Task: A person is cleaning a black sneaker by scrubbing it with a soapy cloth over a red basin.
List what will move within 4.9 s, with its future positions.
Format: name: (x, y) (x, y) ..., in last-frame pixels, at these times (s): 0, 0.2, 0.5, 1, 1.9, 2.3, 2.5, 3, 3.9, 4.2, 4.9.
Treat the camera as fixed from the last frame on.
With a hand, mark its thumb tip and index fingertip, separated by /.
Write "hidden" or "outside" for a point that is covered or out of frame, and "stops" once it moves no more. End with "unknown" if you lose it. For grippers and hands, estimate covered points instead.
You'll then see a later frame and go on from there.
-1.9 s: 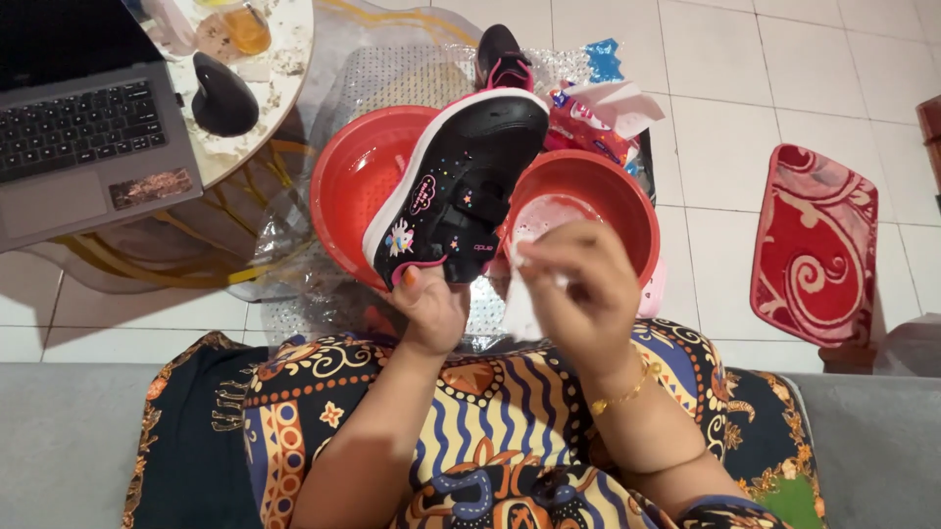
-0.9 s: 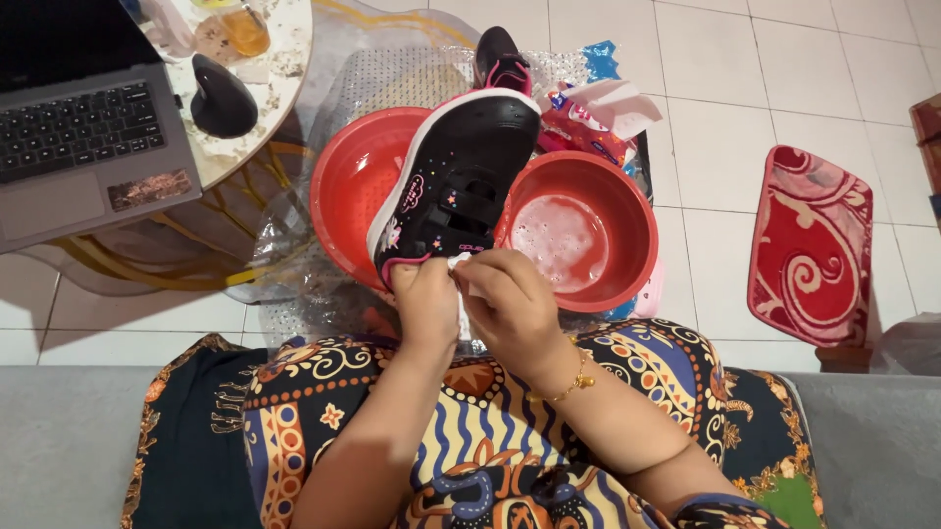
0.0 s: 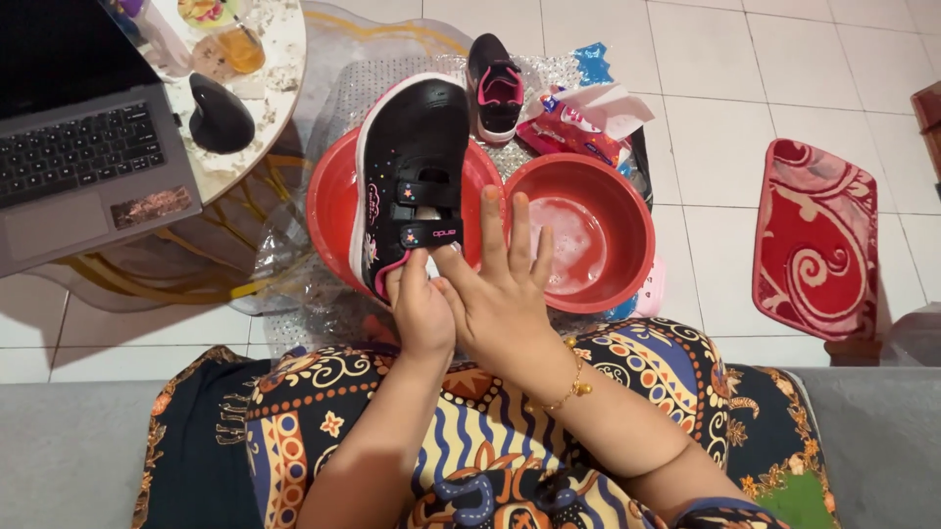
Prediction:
black sneaker with pink lining: (412, 184) (411, 179) (438, 193) (436, 184) (429, 210) (418, 212) (410, 207) (413, 209) (430, 216) (413, 210) (429, 214)
white wet wipe: (432, 266) (438, 262) (447, 256) (462, 247) (474, 265) (480, 273) (483, 278) (455, 232) (464, 275) (467, 293) (442, 223)
left hand: (423, 243)/(429, 251) (423, 232)/(436, 233) (438, 237)/(443, 245) (482, 274)/(459, 209) (420, 232)/(418, 196) (403, 220)/(418, 192) (391, 219)/(416, 188) (398, 222)/(417, 184) (418, 237)/(416, 197) (370, 219)/(420, 188) (389, 209)/(432, 187)
right hand: (436, 276)/(440, 255) (439, 264)/(440, 255) (438, 258)/(441, 254) (470, 253)/(474, 235) (493, 282)/(483, 269) (476, 302)/(469, 290) (499, 286)/(477, 255) (485, 286)/(468, 267) (468, 287)/(440, 245) (495, 329)/(461, 312) (484, 295)/(445, 257)

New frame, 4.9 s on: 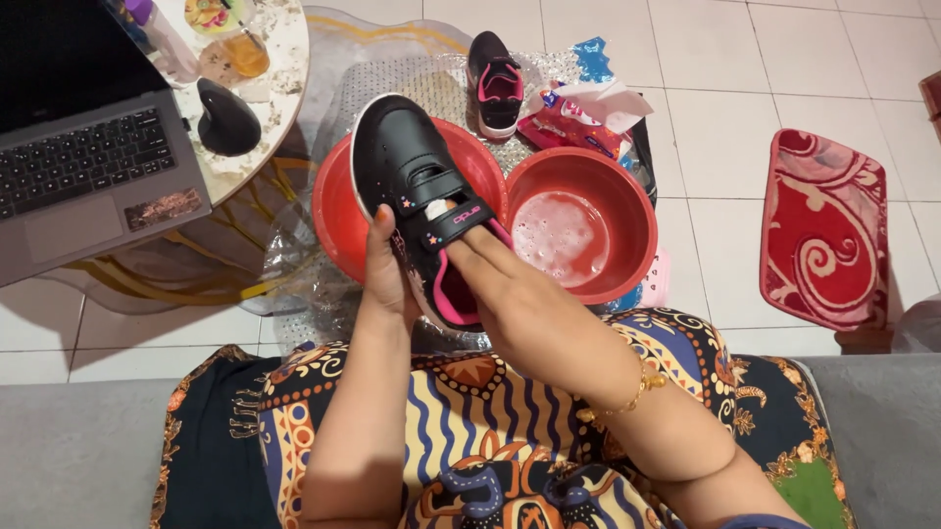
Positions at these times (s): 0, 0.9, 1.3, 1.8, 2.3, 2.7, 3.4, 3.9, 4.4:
black sneaker with pink lining: (426, 206) (431, 205) (432, 206) (430, 206) (427, 202) (427, 206) (427, 204) (430, 201) (394, 206)
white wet wipe: (437, 210) (456, 285) (462, 280) (469, 273) hidden hidden (465, 266) (453, 291) (480, 287)
left hand: (386, 200)/(428, 179) (387, 197)/(432, 184) (399, 204)/(448, 188) (396, 199)/(437, 184) (404, 200)/(446, 183) (403, 198)/(447, 186) (390, 194)/(436, 177) (396, 199)/(440, 185) (356, 192)/(388, 174)
right hand: (479, 280)/(440, 244) (502, 309)/(462, 303) (500, 296)/(464, 269) (503, 287)/(481, 282) (497, 285)/(482, 270) (480, 255)/(481, 244) (481, 285)/(472, 261) (482, 293)/(460, 298) (499, 291)/(490, 277)

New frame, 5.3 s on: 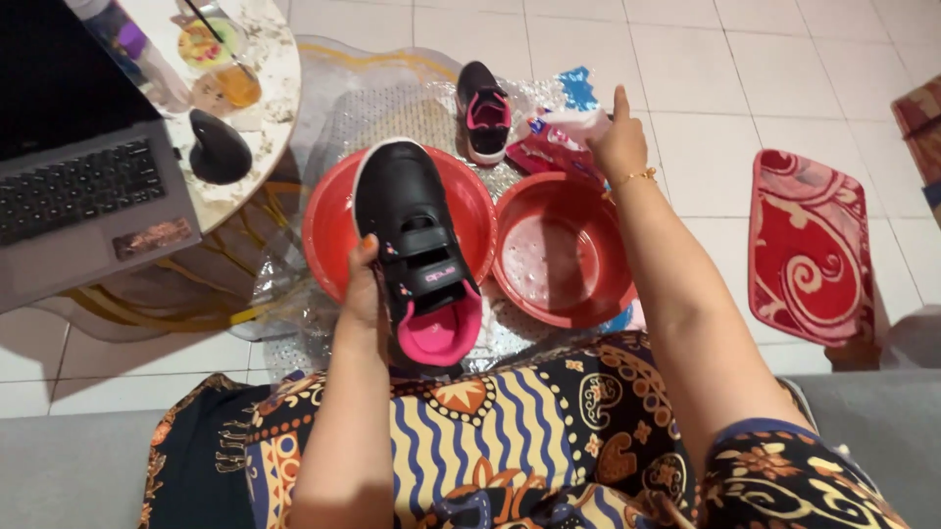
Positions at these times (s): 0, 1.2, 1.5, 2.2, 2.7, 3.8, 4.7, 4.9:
black sneaker with pink lining: (415, 253) (429, 255) (428, 258) (448, 265) (463, 265) (467, 267) (473, 266) (478, 270)
white wet wipe: (585, 126) (492, 251) (490, 261) (501, 268) (528, 274) (519, 262) (500, 258) (527, 242)
left hand: (376, 236)/(411, 217) (386, 226)/(414, 223) (377, 227)/(413, 221) (393, 234)/(461, 217) (408, 237)/(481, 225) (419, 240)/(459, 227) (447, 250)/(457, 220) (440, 248)/(456, 223)
right hand: (591, 138)/(619, 85) (529, 240)/(517, 229) (519, 263)/(513, 247) (520, 302)/(508, 272) (537, 280)/(532, 262) (530, 279)/(505, 281) (511, 270)/(489, 271) (540, 256)/(513, 249)

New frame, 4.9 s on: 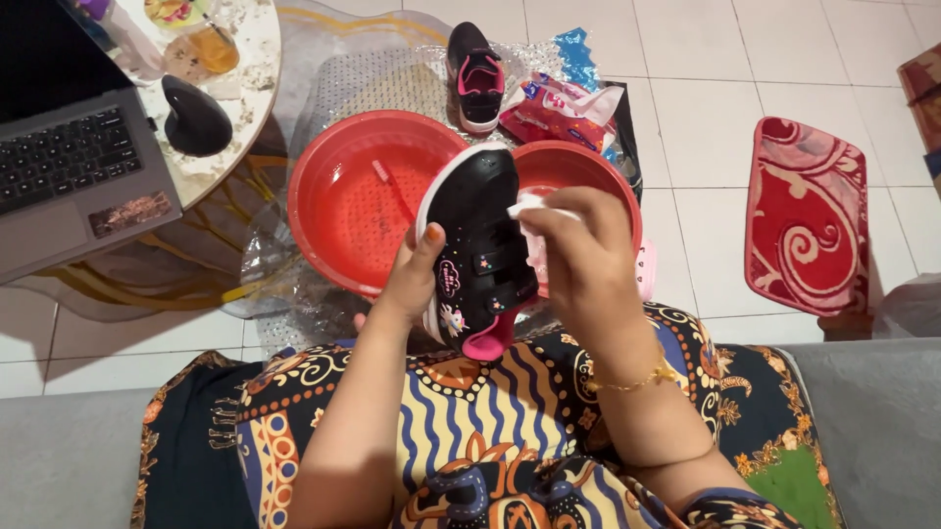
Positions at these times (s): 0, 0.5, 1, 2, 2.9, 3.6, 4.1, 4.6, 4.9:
black sneaker with pink lining: (475, 247) (470, 245) (458, 248) (460, 246) (442, 226) (415, 210) (395, 201) (411, 207) (397, 205)
white wet wipe: (529, 216) (512, 223) (538, 221) (520, 245) (490, 261) (474, 261) (462, 263) (509, 259) (567, 264)
left hand: (434, 225)/(451, 198) (429, 213)/(468, 198) (403, 207)/(459, 194) (404, 213)/(453, 190) (390, 202)/(449, 184) (352, 191)/(409, 168) (331, 196)/(386, 160) (345, 200)/(391, 169) (334, 206)/(384, 168)
right hand: (540, 232)/(511, 225) (532, 231)/(502, 228) (557, 230)/(531, 219) (542, 258)/(515, 238) (517, 271)/(491, 264) (482, 279)/(471, 262) (489, 280)/(466, 275) (508, 282)/(491, 270) (524, 261)/(526, 260)

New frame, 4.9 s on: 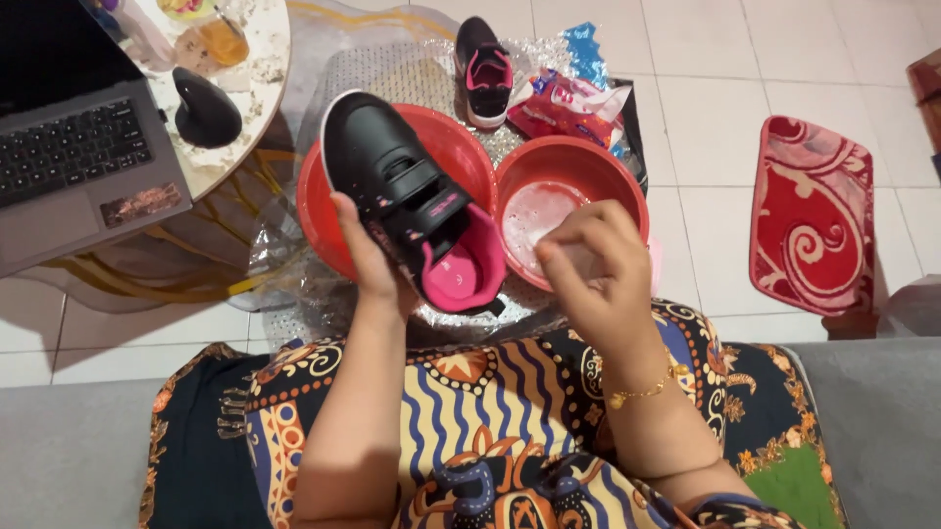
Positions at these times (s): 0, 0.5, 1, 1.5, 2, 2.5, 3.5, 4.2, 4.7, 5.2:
black sneaker with pink lining: (407, 200) (409, 198) (439, 132) (391, 174) (431, 166) (423, 146) (435, 137) (434, 139) (451, 138) (447, 138)
white wet wipe: (576, 259) hidden hidden hidden hidden hidden (497, 244) (506, 238) (470, 216) (490, 223)
left hand: (346, 200)/(395, 163) (347, 207)/(368, 160) (483, 259)/(472, 206) (428, 236)/(420, 242) (453, 222)/(443, 225) (429, 211)/(445, 236) (386, 250)/(461, 189) (366, 279)/(455, 191) (391, 290)/(474, 206) (394, 303)/(482, 219)
right hand: (533, 255)/(536, 255) (486, 263)/(504, 282) (489, 233)/(482, 244) (443, 263)/(439, 271) (455, 271)/(456, 280) (465, 265)/(474, 260) (509, 263)/(499, 246) (510, 254)/(500, 239) (485, 234)/(479, 220) (488, 248)/(476, 231)

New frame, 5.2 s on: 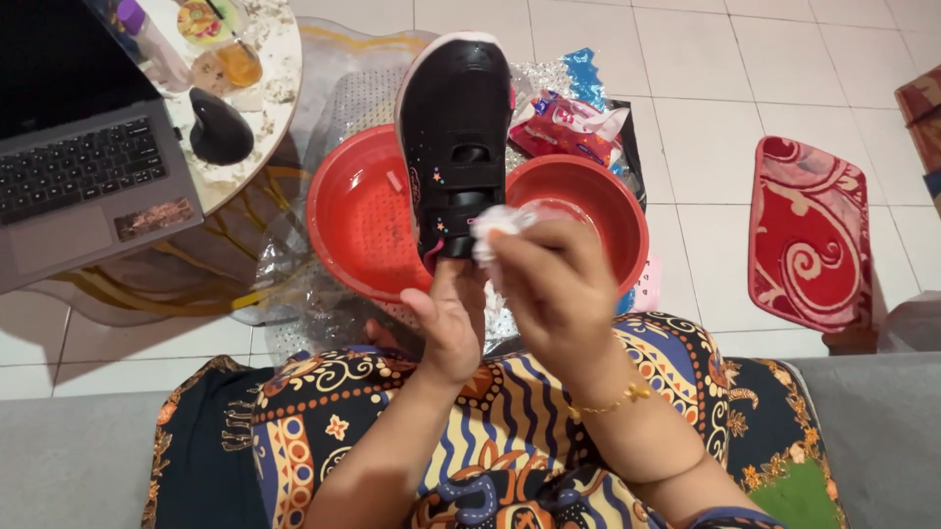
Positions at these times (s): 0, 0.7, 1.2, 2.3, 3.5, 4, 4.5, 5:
black sneaker with pink lining: (454, 151) (443, 149) (438, 152) (466, 164) (471, 182) (481, 180) (484, 189) (484, 180)
white wet wipe: (497, 231) (484, 232) (483, 231) (492, 256) (512, 218) (542, 204) (535, 212) (498, 229)
left hand: (402, 310)/(487, 229) (385, 314)/(474, 211) (388, 310)/(467, 207) (438, 237)/(428, 197) (462, 257)/(442, 219) (467, 258)/(449, 214) (463, 251)/(448, 210) (462, 247)/(447, 208)
right hand: (494, 255)/(483, 238) (492, 256)/(480, 241) (494, 243)/(479, 229) (512, 258)/(501, 250) (529, 225)/(528, 214) (544, 226)/(541, 214) (545, 227)/(539, 211) (516, 245)/(505, 228)

